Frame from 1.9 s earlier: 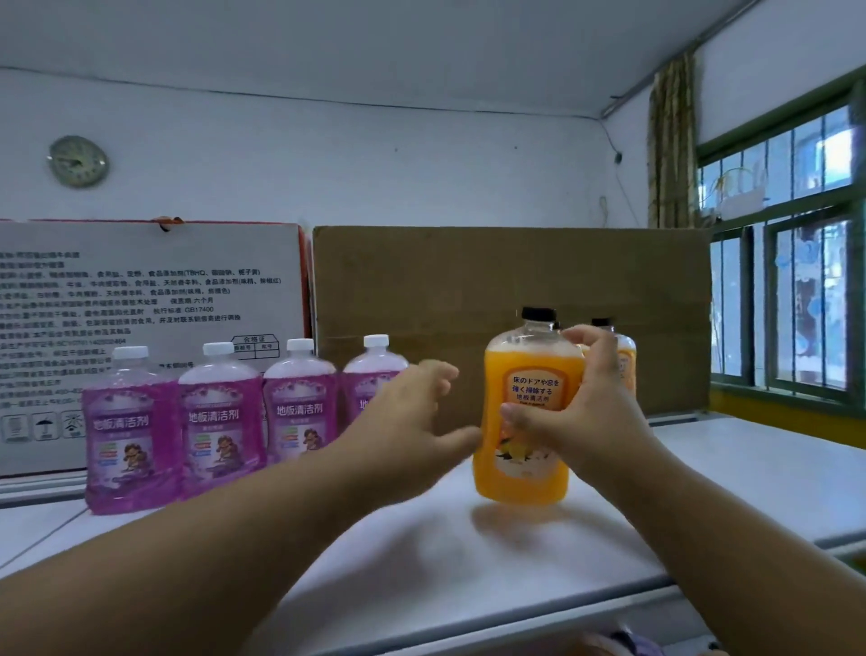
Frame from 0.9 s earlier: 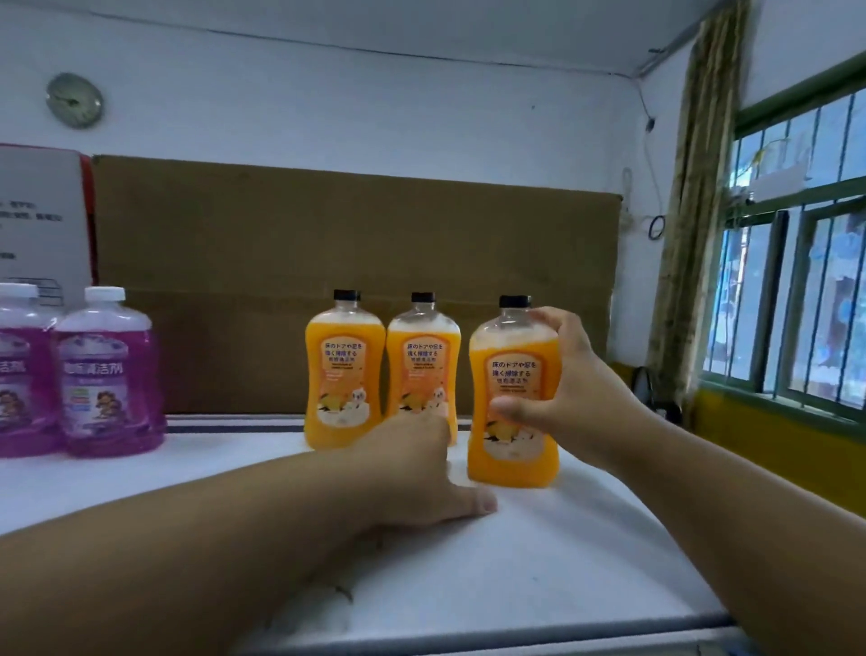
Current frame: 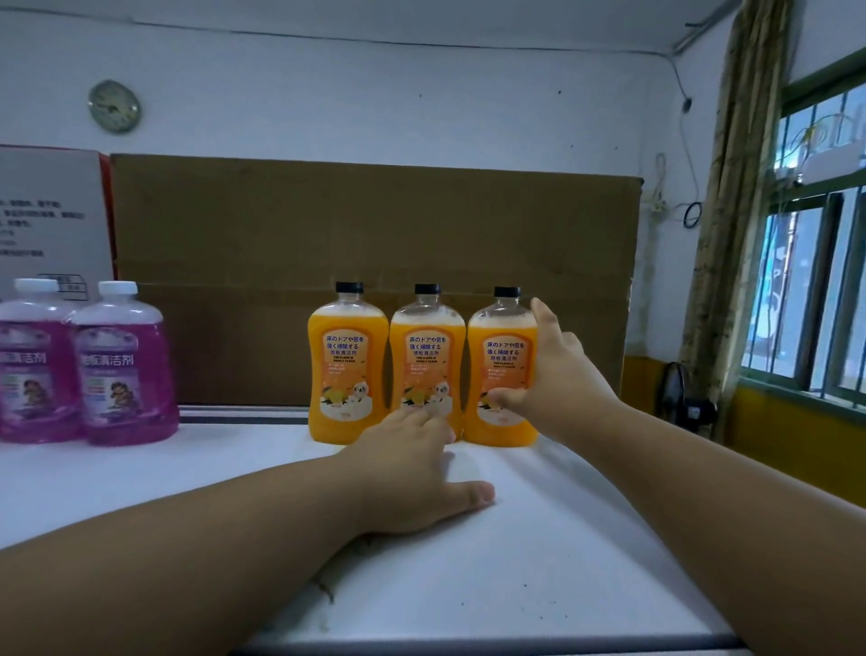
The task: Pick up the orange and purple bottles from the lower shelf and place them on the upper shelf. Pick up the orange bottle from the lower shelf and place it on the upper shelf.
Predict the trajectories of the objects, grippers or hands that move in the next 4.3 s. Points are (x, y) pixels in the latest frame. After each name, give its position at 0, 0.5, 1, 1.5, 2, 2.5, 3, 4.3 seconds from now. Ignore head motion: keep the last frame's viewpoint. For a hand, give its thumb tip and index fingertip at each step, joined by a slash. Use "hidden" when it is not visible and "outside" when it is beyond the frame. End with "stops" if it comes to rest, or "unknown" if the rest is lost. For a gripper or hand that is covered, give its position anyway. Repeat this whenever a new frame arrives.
left hand: (498, 487)/(463, 435) (453, 492)/(439, 428) outside outside outside outside outside unknown
right hand: (488, 389)/(532, 294) (450, 364)/(493, 247) outside outside outside outside outside unknown

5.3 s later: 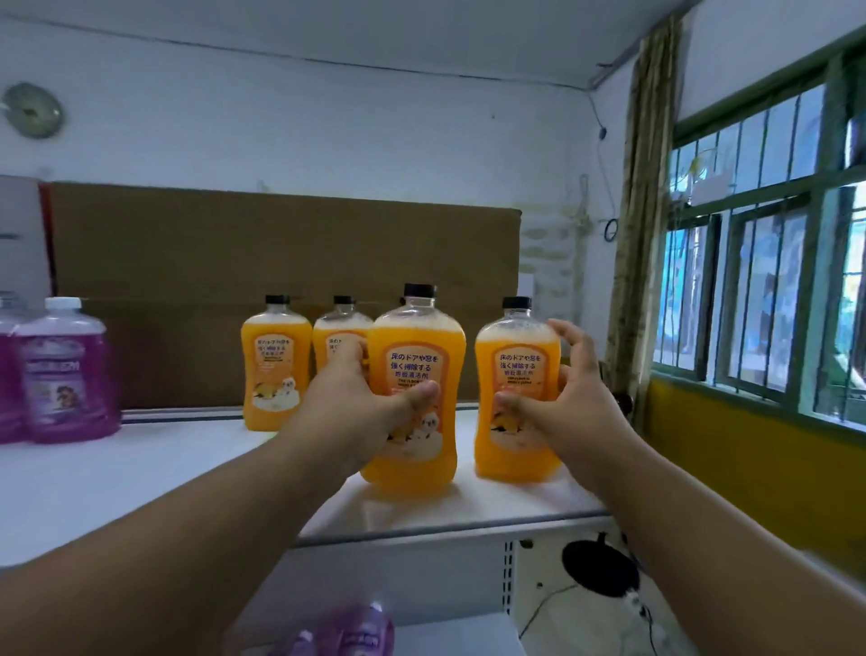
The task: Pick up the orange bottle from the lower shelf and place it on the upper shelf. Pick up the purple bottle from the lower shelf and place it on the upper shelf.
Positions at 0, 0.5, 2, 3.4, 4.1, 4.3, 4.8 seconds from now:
orange bottle with black cap: (414, 395) (402, 401) (407, 390) (271, 375) stops
orange bottle with black cap: (517, 395) (505, 391) (475, 367) stops
left hand: (437, 381)/(393, 348) (423, 395)/(414, 307) (412, 401)/(369, 308) (243, 463)/(246, 426) (131, 591)/(147, 497) outside outside
right hand: (494, 398)/(547, 319) (482, 421)/(515, 308) (405, 356)/(418, 305) (254, 392)/(296, 303) (91, 457)/(143, 344) outside/(45, 493) outside

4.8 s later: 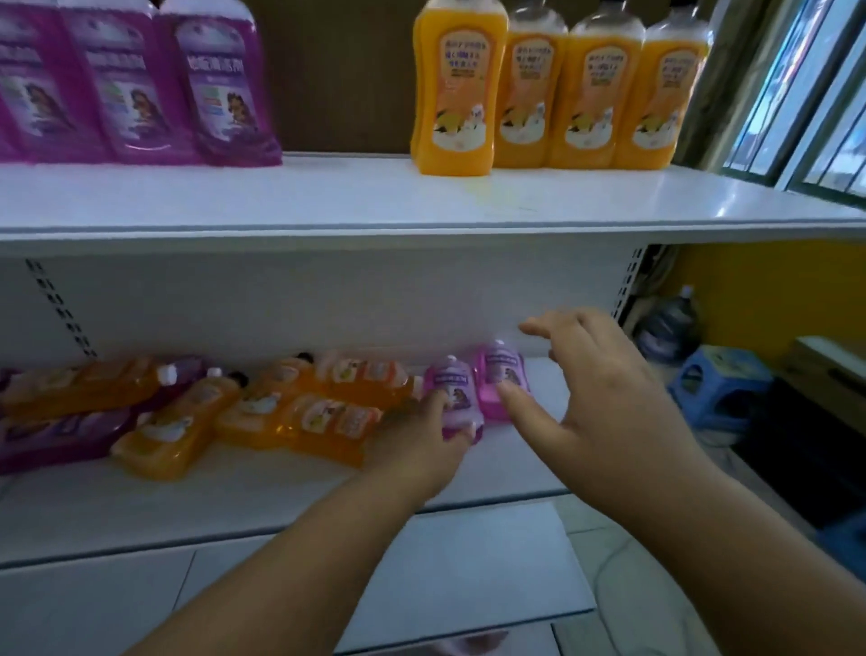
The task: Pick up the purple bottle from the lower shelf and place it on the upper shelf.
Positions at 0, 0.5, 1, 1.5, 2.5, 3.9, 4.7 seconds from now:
purple bottle with white cap: (453, 399) (445, 412) (452, 408) (401, 463) outside (180, 110) (173, 104)
purple bottle with white cap: (502, 379) (502, 379) (495, 381) (470, 418) (227, 118) (341, 105) (320, 89)
left hand: (474, 422)/(453, 403) (489, 407)/(431, 390) (550, 403)/(485, 380) (459, 452)/(426, 423) unknown
right hand: (500, 391)/(513, 329) (544, 371)/(546, 331) (474, 383)/(509, 356) (447, 447)/(475, 357) outside (282, 91)/outside (256, 39)/outside

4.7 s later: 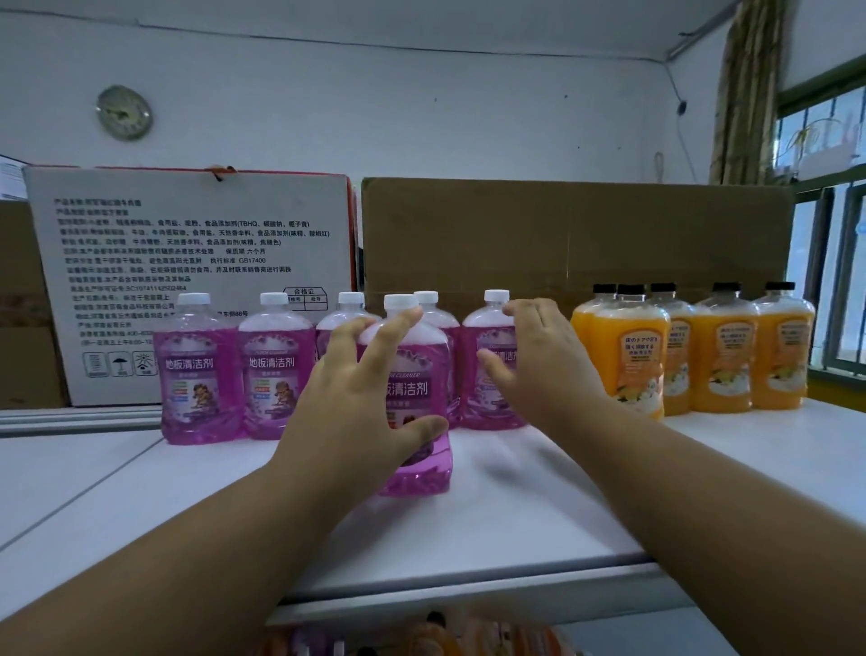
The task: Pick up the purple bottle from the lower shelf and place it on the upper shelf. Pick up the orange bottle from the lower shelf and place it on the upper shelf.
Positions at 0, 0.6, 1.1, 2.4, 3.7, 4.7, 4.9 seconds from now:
purple bottle with white cap: (406, 399) (387, 398) (168, 397) (176, 402) stops
orange bottle with white cap: outside outside outside outside outside (524, 655) outside
left hand: (446, 425)/(417, 306) (312, 495)/(277, 391) (121, 504)/(139, 430) (86, 488)/(101, 442) outside outside outside
right hand: (480, 349)/(504, 304) (367, 419)/(380, 309) (145, 410)/(165, 303) (90, 388)/(131, 297) outside outside/(492, 626) outside

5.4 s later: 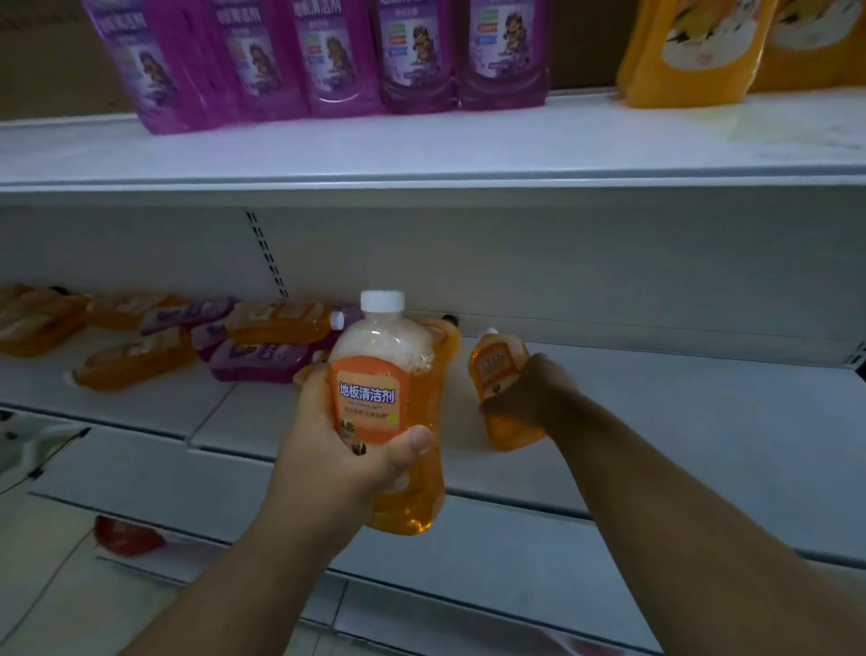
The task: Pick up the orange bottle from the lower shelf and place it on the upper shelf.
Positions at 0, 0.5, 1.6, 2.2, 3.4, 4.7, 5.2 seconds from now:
orange bottle with white cap: (386, 417) outside outside outside outside outside outside
orange bottle with white cap: (505, 391) (187, 398) outside outside outside outside outside
left hand: (427, 445)/(369, 363) outside outside outside outside outside outside
right hand: (477, 410)/(525, 372) (104, 465)/(195, 380) outside outside outside outside outside

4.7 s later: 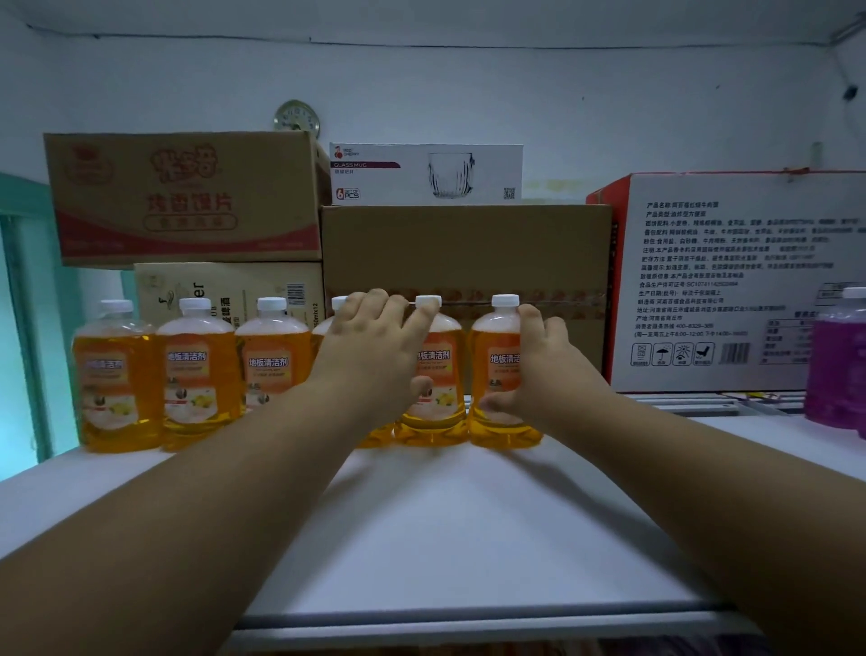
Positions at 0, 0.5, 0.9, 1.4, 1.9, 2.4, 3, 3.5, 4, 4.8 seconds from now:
left hand: (440, 372)/(433, 289) (485, 503)/(463, 447) (586, 594)/(550, 528) outside outside outside outside outside unknown
right hand: (477, 400)/(513, 308) (477, 392)/(521, 296) (545, 439)/(586, 324) outside outside outside outside outside unknown

